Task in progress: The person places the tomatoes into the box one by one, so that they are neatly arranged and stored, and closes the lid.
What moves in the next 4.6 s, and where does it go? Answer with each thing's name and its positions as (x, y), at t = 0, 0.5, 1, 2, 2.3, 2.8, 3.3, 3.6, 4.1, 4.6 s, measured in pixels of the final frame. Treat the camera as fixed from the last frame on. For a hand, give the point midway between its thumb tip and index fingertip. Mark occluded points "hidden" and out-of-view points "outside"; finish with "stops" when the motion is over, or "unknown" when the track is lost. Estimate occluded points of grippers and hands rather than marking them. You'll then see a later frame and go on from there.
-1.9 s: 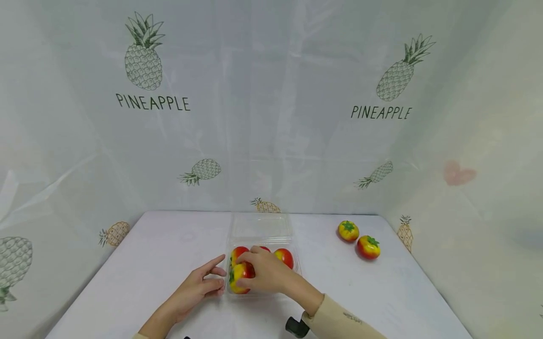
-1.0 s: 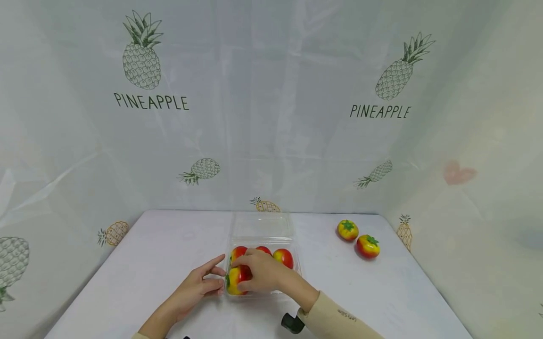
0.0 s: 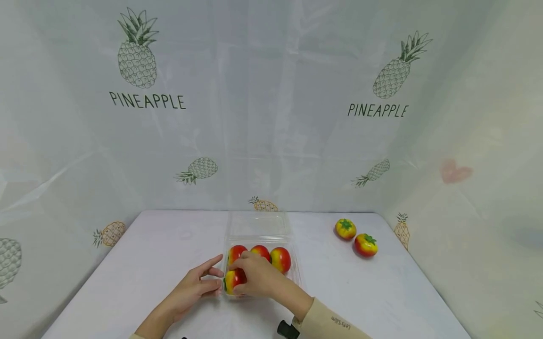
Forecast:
right hand: (229, 288) (230, 284) (240, 275) (359, 240) (373, 244) (375, 247) (373, 246) (373, 246) (373, 245) (363, 242)

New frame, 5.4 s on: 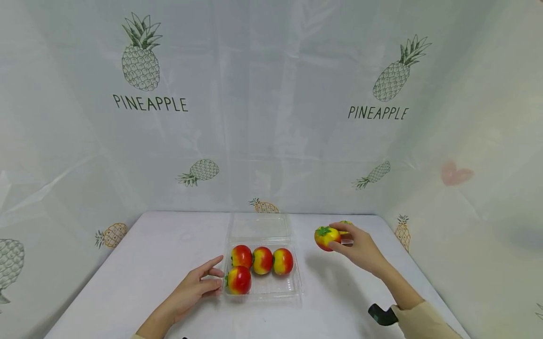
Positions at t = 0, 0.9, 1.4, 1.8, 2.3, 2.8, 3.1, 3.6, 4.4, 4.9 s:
red and yellow tomato: (327, 238) (296, 246) (282, 259) (274, 271) (267, 277) (264, 281) stops
right hand: (333, 238) (299, 247) (281, 259) (273, 271) (263, 278) (256, 284) (254, 285) (253, 287) (258, 281) (295, 247)

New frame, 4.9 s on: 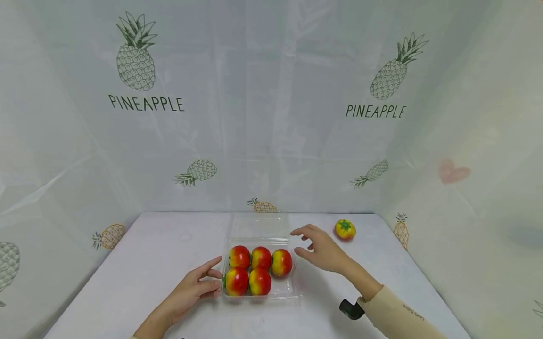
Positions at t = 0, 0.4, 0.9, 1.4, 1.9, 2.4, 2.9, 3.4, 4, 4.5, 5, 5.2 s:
red and yellow tomato: (344, 230) (344, 230) (345, 229) (345, 229) (344, 228) (343, 227) (343, 228) (342, 226) (333, 225) (323, 230) (311, 240) (306, 245)
right hand: (294, 247) (334, 231) (352, 232) (352, 233) (351, 230) (349, 230) (349, 229) (347, 228) (339, 227) (327, 231) (314, 242) (308, 247)

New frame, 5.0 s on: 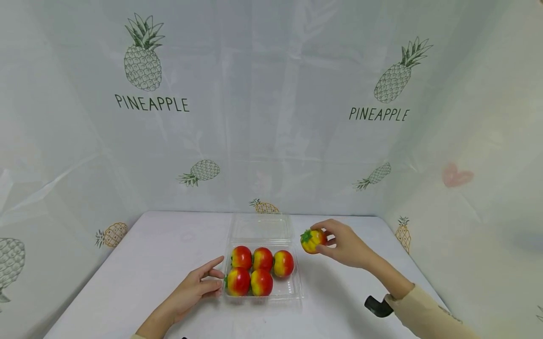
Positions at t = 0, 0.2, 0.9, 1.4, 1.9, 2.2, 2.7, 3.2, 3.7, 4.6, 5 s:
red and yellow tomato: (313, 241) (308, 246) (295, 268) (289, 278) (287, 282) stops
right hand: (316, 243) (310, 248) (294, 271) (285, 280) (281, 286) (280, 289) (277, 291) (277, 288) (291, 243) (300, 227) (296, 227)

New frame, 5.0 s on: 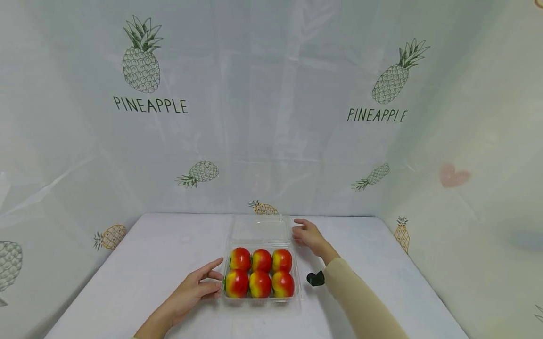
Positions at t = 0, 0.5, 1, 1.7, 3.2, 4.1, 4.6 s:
clear plastic box lid: (261, 229) (262, 229) (262, 224) (262, 217) (263, 221) (263, 244) (263, 257)
right hand: (296, 228) (294, 227) (295, 221) (296, 213) (303, 226) (309, 262) (312, 278)

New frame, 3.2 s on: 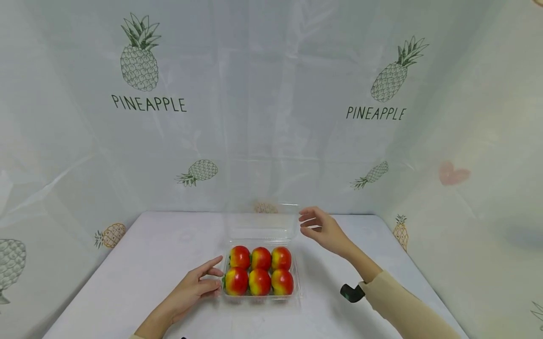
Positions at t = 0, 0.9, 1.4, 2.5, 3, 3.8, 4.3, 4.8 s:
clear plastic box lid: (261, 219) (261, 242) (261, 255) (260, 264) stops
right hand: (302, 224) (308, 260) (311, 276) (306, 286) (305, 282) (301, 279) stops

